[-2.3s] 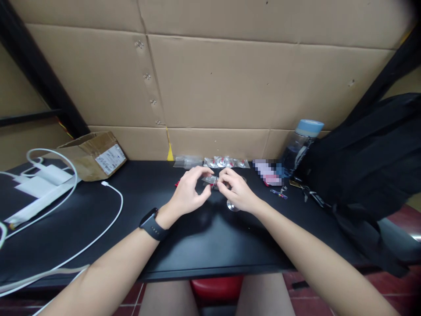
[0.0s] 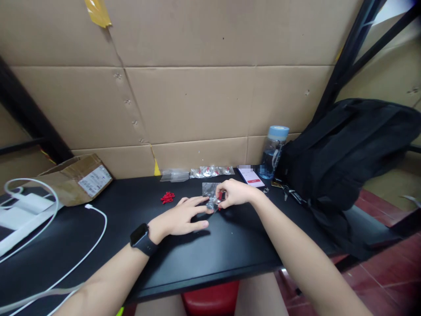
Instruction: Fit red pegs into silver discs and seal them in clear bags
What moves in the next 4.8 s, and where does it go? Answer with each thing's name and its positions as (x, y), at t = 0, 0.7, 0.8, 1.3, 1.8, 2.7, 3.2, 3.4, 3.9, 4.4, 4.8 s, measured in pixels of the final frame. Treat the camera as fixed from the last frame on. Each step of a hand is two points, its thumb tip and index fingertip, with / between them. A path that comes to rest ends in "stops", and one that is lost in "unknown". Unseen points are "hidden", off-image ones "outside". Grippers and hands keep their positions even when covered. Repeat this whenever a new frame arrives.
silver disc with red peg: (220, 196) (215, 200) (214, 199) (213, 194) (210, 194) (203, 193) (200, 188) (201, 190) (223, 168) hidden hidden
clear plastic bag: (210, 195) (206, 197) (206, 198) (206, 197) (200, 188) (200, 194) (198, 188) (199, 190) (222, 169) (219, 170) hidden
left hand: (207, 225)/(214, 212) (215, 232)/(221, 214) (215, 231)/(221, 214) (206, 215)/(209, 202) (194, 192)/(195, 199) (195, 196)/(195, 198) (192, 192)/(196, 191) (192, 193)/(196, 192) (169, 187)/(172, 190) (166, 203)/(167, 203) (168, 202)/(171, 200)
right hand: (221, 209)/(219, 202) (216, 212)/(220, 203) (214, 211)/(216, 200) (209, 199)/(210, 197) (210, 191)/(211, 195) (207, 199)/(202, 188) (205, 191)/(203, 183) (205, 192)/(204, 184) (228, 168)/(226, 163) (224, 173)/(222, 171) (223, 194)/(221, 187)

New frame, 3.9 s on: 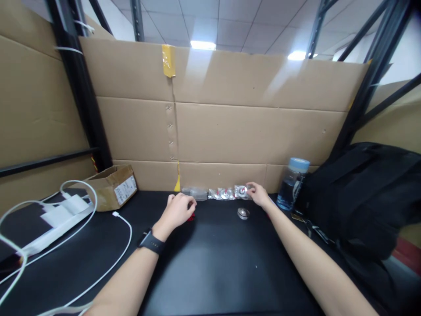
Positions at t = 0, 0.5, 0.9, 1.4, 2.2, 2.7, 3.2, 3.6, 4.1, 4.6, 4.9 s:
silver disc: (243, 213) (243, 213) (245, 211) (232, 204) (222, 211) (222, 212) (235, 220) (231, 224) stops
red peg: hidden hidden (189, 214) (209, 206) (217, 211) (221, 212) (227, 217) (230, 219) (230, 219) hidden hidden
silver disc: hidden hidden hidden hidden hidden hidden hidden (243, 211) (244, 212) (219, 210) (218, 211)
red peg: hidden hidden hidden hidden hidden hidden hidden (190, 215) (207, 211) (216, 209) (215, 210)
left hand: (194, 203)/(195, 207) (188, 219)/(189, 220) (190, 219)/(193, 217) (205, 211)/(207, 210) (218, 209)/(219, 213) (216, 209)/(217, 211) (197, 211)/(197, 214) (189, 220)/(189, 223) (209, 214)/(207, 213) (218, 210)/(219, 213) (218, 211)/(218, 216)
right hand: (248, 191)/(245, 186) (243, 196)/(242, 194) (244, 218)/(241, 211) (231, 213)/(230, 200) (221, 222)/(222, 203) (223, 209)/(223, 217) (235, 215)/(238, 219) (236, 218)/(236, 211) (243, 214)/(241, 208) (220, 220)/(220, 208) (219, 222)/(221, 211)

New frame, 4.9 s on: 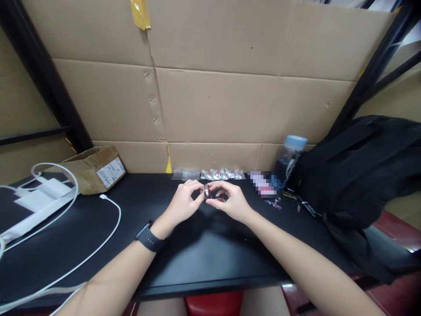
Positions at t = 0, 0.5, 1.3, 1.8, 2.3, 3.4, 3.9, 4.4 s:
silver disc: (219, 205) (219, 205) (219, 204) (216, 194) (216, 193) (235, 186) (236, 200) (222, 198)
silver disc: (207, 192) (210, 196) (207, 199) (211, 193) (212, 193) (231, 186) (234, 200) (221, 199)
left hand: (207, 192)/(207, 197) (207, 190)/(207, 191) (206, 196)/(206, 201) (212, 194)/(211, 196) (209, 190)/(209, 193) (220, 211)/(219, 212) (222, 224)/(227, 212) (220, 231)/(227, 216)
right hand: (207, 203)/(210, 193) (213, 193)/(216, 201) (224, 203)/(223, 204) (215, 191)/(217, 194) (213, 203)/(210, 187) (232, 196)/(225, 184) (234, 215)/(235, 206) (224, 204)/(221, 197)

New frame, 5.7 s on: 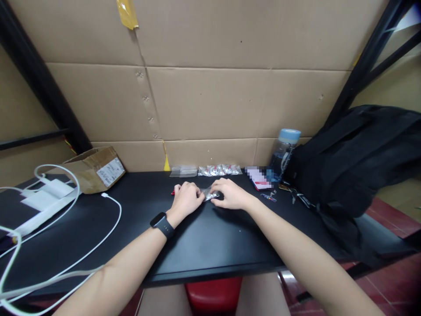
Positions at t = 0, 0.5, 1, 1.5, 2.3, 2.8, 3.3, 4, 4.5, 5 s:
silver disc: (214, 195) (210, 190) (211, 186) (212, 179) (216, 178) hidden hidden hidden hidden hidden
clear plastic bag: (209, 194) (208, 191) (210, 187) (212, 179) stops
silver disc: hidden hidden hidden hidden (231, 186) (203, 185) (205, 185) (210, 192) (216, 204) (216, 206)
red peg: hidden hidden hidden hidden (193, 185) (200, 185) (205, 188) (211, 192) (214, 198) (217, 204)
left hand: (202, 193)/(199, 200) (202, 192)/(206, 189) (200, 189)/(200, 182) (176, 188)/(179, 187) (195, 187)/(195, 185) (202, 185)/(205, 187) (204, 188)/(205, 190) (213, 203)/(215, 189) (176, 192)/(178, 191) (179, 191)/(177, 194)
right hand: (213, 200)/(211, 197) (214, 190)/(212, 188) (218, 188)/(214, 179) (214, 187)/(211, 183) (231, 191)/(228, 184) (204, 194)/(203, 180) (207, 187)/(207, 192) (214, 194)/(214, 198) (217, 194)/(221, 199) (231, 192)/(228, 186)

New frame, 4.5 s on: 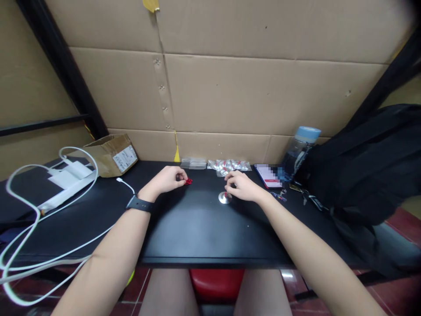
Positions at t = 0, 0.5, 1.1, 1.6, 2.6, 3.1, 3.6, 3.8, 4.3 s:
silver disc: (224, 197) (225, 199) (225, 199) (225, 199) (225, 199) (226, 200) (216, 184) (217, 181) (218, 178)
silver disc: hidden (240, 183) (218, 176) (215, 175) (226, 185) (226, 188) (222, 183) (221, 181) (222, 178)
red peg: hidden (187, 180) (212, 177) (211, 175) (227, 183) (226, 187) (224, 181) (223, 180) hidden
left hand: (186, 182)/(187, 181) (188, 182)/(186, 184) (216, 179)/(215, 179) (215, 177)/(215, 178) (188, 174)/(191, 173) (222, 199)/(226, 192) (214, 182)/(214, 185) (215, 179)/(215, 183) (214, 178)/(212, 182)
right hand: (226, 188)/(230, 193) (239, 188)/(236, 181) (218, 185)/(216, 176) (214, 185)/(216, 175) (229, 181)/(229, 185) (234, 186)/(228, 180) (224, 183)/(223, 185) (219, 179)/(221, 180) (217, 182)/(217, 174)

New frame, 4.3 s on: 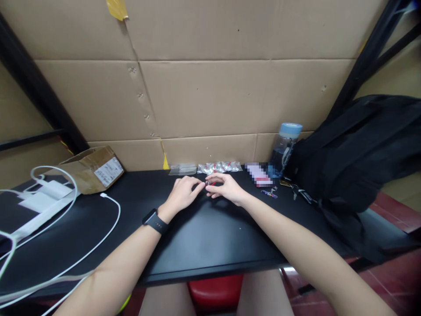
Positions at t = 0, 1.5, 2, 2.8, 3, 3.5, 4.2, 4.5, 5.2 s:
silver disc: (207, 183) (218, 178) (221, 180) (213, 190) (211, 189) (205, 188) (205, 184) stops
silver disc: (210, 183) (220, 179) (223, 181) (215, 190) (212, 189) hidden hidden hidden hidden
clear plastic bag: hidden (186, 172) (207, 184) (204, 184) (204, 184) (204, 186) (204, 188) (206, 188) (204, 182)
left hand: (203, 184)/(202, 187) (185, 178)/(182, 167) (205, 190)/(204, 188) (208, 198)/(206, 189) (209, 199)/(207, 190) (209, 200)/(207, 188) (208, 200)/(206, 178) (198, 198)/(206, 186) (198, 184)/(199, 179)
right hand: (205, 187)/(206, 179) (213, 185)/(212, 176) (216, 191)/(215, 182) (211, 198)/(215, 193) (209, 197)/(214, 192) (207, 188)/(207, 190) (205, 186)/(206, 182) (216, 192)/(206, 184) (210, 184)/(208, 183)

